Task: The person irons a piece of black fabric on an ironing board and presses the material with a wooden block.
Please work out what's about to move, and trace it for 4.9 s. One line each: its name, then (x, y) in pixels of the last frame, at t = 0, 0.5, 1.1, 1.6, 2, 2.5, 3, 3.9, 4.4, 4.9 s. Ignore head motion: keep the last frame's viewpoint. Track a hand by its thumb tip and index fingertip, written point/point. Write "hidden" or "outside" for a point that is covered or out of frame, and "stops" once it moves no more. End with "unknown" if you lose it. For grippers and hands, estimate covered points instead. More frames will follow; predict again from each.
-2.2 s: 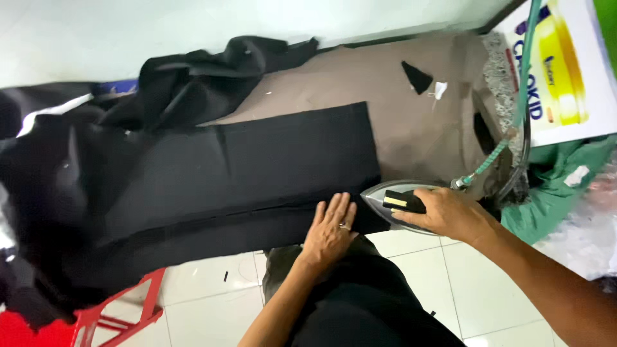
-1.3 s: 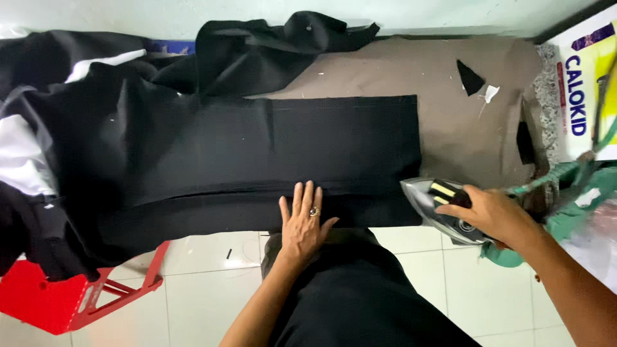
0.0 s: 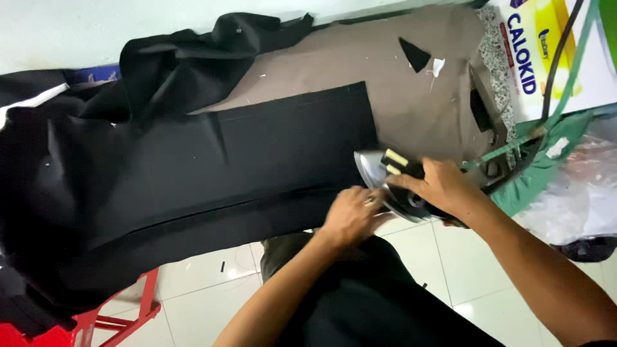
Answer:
steam iron with black handle: (405, 186) (358, 189) (252, 212) (178, 230) (147, 238) (147, 240) (274, 203) (361, 175) (395, 185) (345, 203)
left hand: (384, 215)/(375, 197) (297, 223)/(279, 199) (198, 235)/(183, 218) (132, 252)/(121, 231) (115, 261)/(94, 238) (210, 274)/(203, 260) (351, 229)/(349, 213) (397, 231)/(382, 211) (382, 250)/(375, 238) (213, 216)/(207, 198)
right hand: (391, 172)/(428, 182) (339, 207)/(366, 192) (225, 235)/(252, 210) (144, 253)/(179, 223) (111, 261)/(149, 229) (116, 261)/(151, 229) (248, 220)/(266, 191) (341, 192)/(354, 162) (384, 199)/(402, 175) (326, 217)/(348, 199)

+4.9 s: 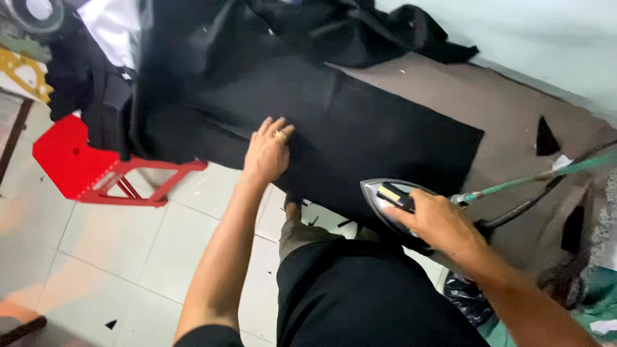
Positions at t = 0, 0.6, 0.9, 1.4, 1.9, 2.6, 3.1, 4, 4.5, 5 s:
steam iron with black handle: (410, 207) (260, 131) (229, 120) (315, 152) (313, 160) (323, 159) (276, 140) (406, 198) (432, 208) (456, 225)
wooden block: hidden hidden hidden hidden hidden hidden (179, 57) (345, 151) (346, 159) (378, 167)
black trousers with white pockets: (260, 101) (259, 95) (265, 89) (272, 101) (279, 109) (298, 124) (304, 114) stops
left hand: (288, 148)/(294, 131) (182, 60)/(181, 37) (230, 34)/outside (208, 72)/(200, 40) (225, 44)/(231, 47) (168, 74)/(175, 54) (184, 56)/(174, 59) (325, 177)/(331, 142) (328, 179)/(350, 159) (363, 193)/(388, 175)
right hand: (388, 207)/(413, 207) (226, 139)/(260, 136) (194, 125)/(229, 122) (286, 161)/(317, 160) (289, 170)/(321, 165) (302, 168)/(332, 165) (236, 140)/(272, 141) (378, 194)/(404, 201) (394, 213)/(420, 213) (438, 214)/(461, 231)

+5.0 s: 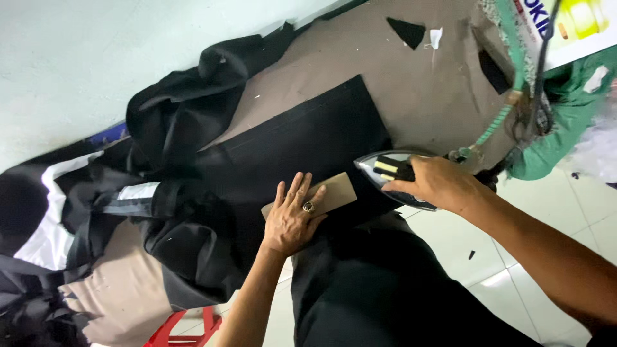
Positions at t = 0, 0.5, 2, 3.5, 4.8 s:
steam iron with black handle: (407, 177) (438, 178) (403, 171) (395, 185) (375, 197)
wooden block: (310, 200) (347, 184) (303, 209) (298, 209) (285, 214)
left hand: (324, 217)/(326, 188) (357, 203)/(359, 174) (346, 134)/(352, 101) (291, 236)/(303, 206) (283, 238)/(293, 209)
right hand: (386, 185)/(416, 174) (420, 173)/(448, 162) (393, 152)/(419, 165) (371, 174)/(394, 172) (348, 184)/(380, 198)

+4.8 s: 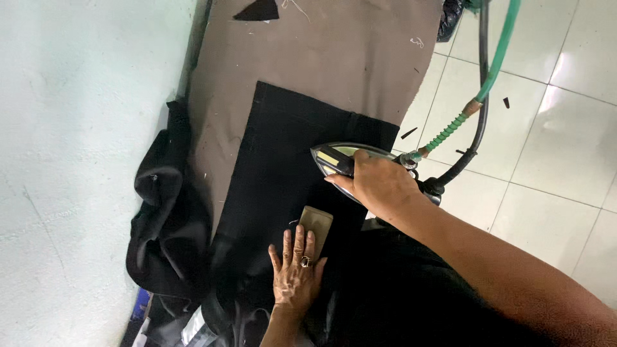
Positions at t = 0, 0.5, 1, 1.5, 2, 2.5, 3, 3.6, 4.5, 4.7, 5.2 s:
steam iron with black handle: (359, 170) (359, 170) (382, 164) (412, 127) (380, 100) (335, 193) (342, 187) (354, 153) (321, 239) (332, 205) (364, 144)
wooden block: (308, 245) (312, 229) (321, 204) (329, 178) (321, 196) (278, 272) (280, 274) (278, 279) (280, 274) (282, 271) (323, 235)
left hand: (326, 259)/(311, 232) (332, 244)/(317, 216) (341, 219)/(326, 191) (353, 187)/(337, 157) (345, 204)/(328, 179) (301, 259)/(268, 263) (302, 259)/(269, 263) (301, 262)/(268, 265) (297, 264)/(264, 270) (306, 257)/(266, 270) (344, 232)/(325, 212)
right hand: (328, 182)/(364, 166) (328, 181)/(363, 166) (359, 162)/(391, 148) (390, 138)/(413, 113) (385, 130)/(395, 92) (349, 237)/(342, 201) (354, 229)/(352, 191) (370, 180)/(367, 147) (328, 289)/(322, 245) (347, 259)/(337, 213) (384, 180)/(368, 143)

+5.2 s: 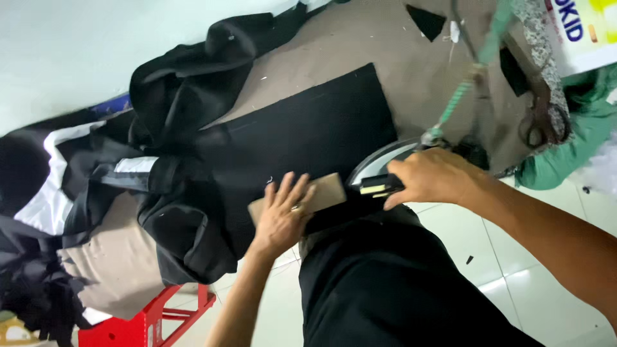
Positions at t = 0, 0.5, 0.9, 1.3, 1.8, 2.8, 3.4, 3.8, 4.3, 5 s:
steam iron with black handle: (397, 173) (475, 65) (476, 87) stops
wooden block: (298, 200) (388, 162) (400, 158) (357, 177) (264, 204) stops
left hand: (310, 215)/(315, 188) (403, 175)/(407, 144) (415, 171)/(423, 140) (366, 193)/(380, 166) (284, 216)/(285, 186) (369, 174)/(372, 170) (371, 163)/(372, 148) (365, 158)/(362, 138) (361, 125)/(354, 99) (364, 110)/(360, 81)
right hand: (384, 210)/(398, 177) (476, 79)/(487, 76) (485, 102)/(499, 104) (465, 122)/(486, 108) (429, 170)/(430, 163) (381, 187)/(380, 169) (383, 222)/(389, 211) (373, 199)/(376, 176) (355, 207)/(366, 165) (354, 207)/(369, 163)

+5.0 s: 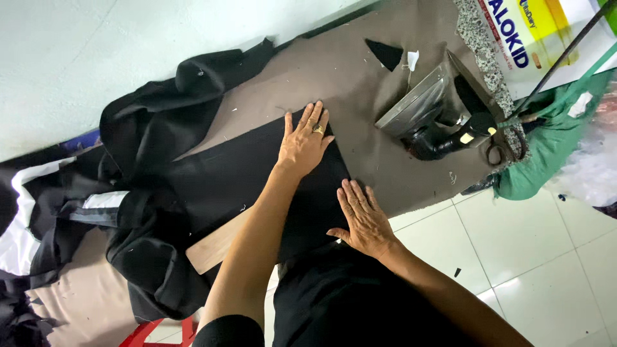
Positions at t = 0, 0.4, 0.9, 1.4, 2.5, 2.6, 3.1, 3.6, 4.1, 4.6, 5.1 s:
steam iron with black handle: (432, 114) (432, 114) (432, 114) (432, 114) (432, 114) (432, 114) (432, 114) (432, 114) (433, 109) (381, 219) (362, 181)
left hand: (332, 138)/(327, 112) (326, 133)/(325, 106) (336, 143)/(326, 114) (344, 169)/(325, 116) (339, 154)/(324, 115) (330, 141)/(323, 114) (316, 121)/(320, 120) (347, 168)/(325, 115) (341, 168)/(322, 110) (340, 169)/(323, 111) (314, 124)/(319, 110)
right hand: (327, 233)/(338, 190) (326, 233)/(338, 190) (338, 235)/(352, 196) (368, 243)/(375, 234) (353, 205)/(352, 195) (355, 203)/(349, 192) (358, 208)/(343, 191) (355, 206)/(343, 190) (429, 131)/(441, 131) (358, 206)/(389, 218) (342, 158)/(374, 169)

